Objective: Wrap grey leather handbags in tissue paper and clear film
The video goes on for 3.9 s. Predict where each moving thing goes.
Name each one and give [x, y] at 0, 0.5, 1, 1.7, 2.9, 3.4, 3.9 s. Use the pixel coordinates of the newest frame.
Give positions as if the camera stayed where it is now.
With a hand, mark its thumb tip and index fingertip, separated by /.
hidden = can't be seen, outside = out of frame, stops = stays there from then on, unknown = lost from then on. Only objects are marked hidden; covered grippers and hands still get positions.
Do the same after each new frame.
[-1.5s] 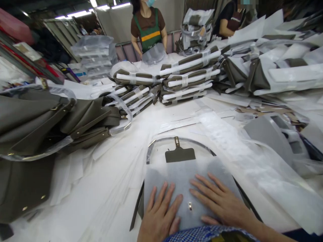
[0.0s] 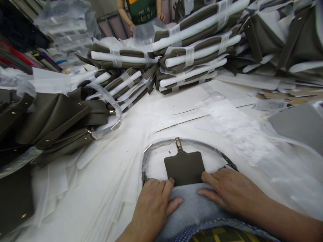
grey leather handbag: [190, 200] [193, 206] [203, 211] [201, 233] [200, 233] outside outside
translucent tissue paper sheet: [192, 207] [198, 221] outside outside stops
left hand: [183, 198]/[174, 184] outside/[201, 217] outside/[203, 223] outside/[198, 234] outside outside outside
right hand: [200, 190]/[207, 184] [200, 190]/[206, 183] [180, 153]/[178, 146] outside [195, 226]/[198, 217] outside unknown

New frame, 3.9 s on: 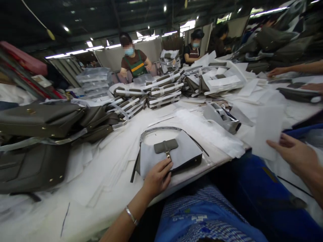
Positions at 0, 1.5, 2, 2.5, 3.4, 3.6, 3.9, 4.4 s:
white foam tube: hidden hidden outside [315, 167] [184, 164] [184, 163] [185, 164] [174, 166]
left hand: [169, 174]/[174, 163] [176, 169]/[173, 153] unknown

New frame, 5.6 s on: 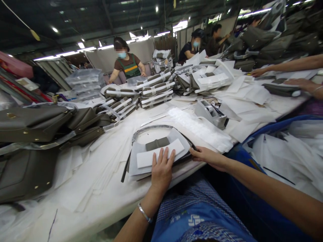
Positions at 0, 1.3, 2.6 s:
flat white foam strip: [160, 153] [152, 150] [154, 149]
left hand: [168, 162]/[174, 151] [162, 157]/[166, 145] [163, 157]/[169, 147]
right hand: [189, 150]/[183, 150] [196, 136]/[193, 135] [181, 145]/[177, 141]

